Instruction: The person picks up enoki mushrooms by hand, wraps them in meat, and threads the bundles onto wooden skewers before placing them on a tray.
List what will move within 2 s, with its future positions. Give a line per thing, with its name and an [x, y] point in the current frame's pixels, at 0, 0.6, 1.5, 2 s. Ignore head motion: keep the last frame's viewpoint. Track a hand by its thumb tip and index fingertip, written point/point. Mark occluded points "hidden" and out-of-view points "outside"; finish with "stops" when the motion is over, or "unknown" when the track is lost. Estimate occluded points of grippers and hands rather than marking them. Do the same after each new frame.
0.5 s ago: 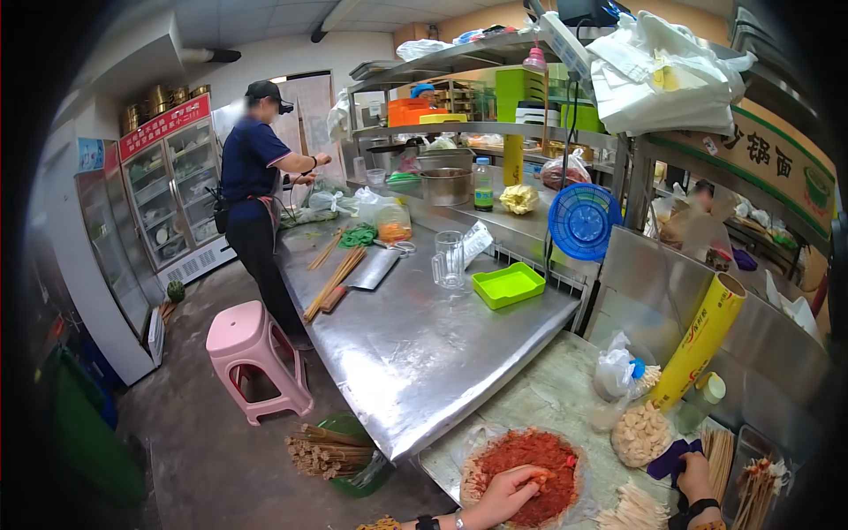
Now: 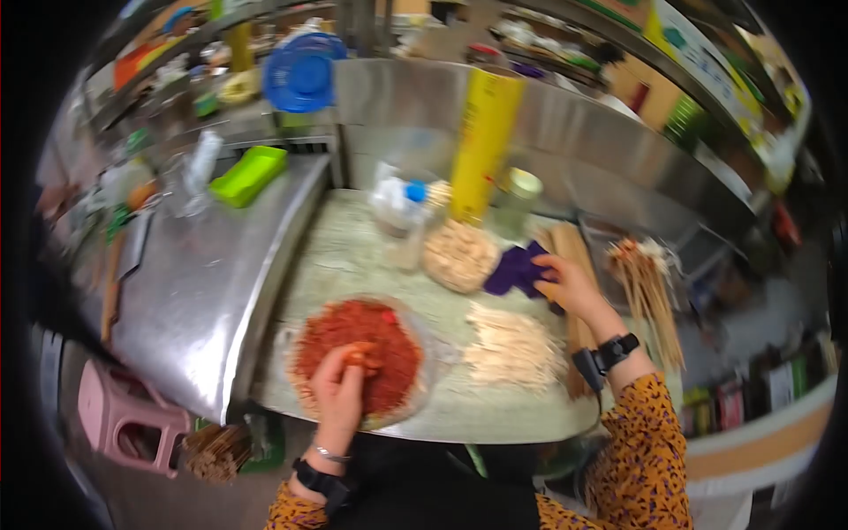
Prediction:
piece of red marinated meat: [362, 356] [360, 356] [416, 362] [440, 381]
small bunch of enoki mushrooms: hidden [474, 320] [492, 351] [442, 376]
left hand: [359, 360]/[368, 349] [356, 363]/[363, 350] [426, 378]/[425, 347] [439, 388]/[445, 370]
right hand: [540, 288]/[537, 264] [474, 324]/[478, 314] [506, 343]/[502, 332] [455, 385]/[459, 373]

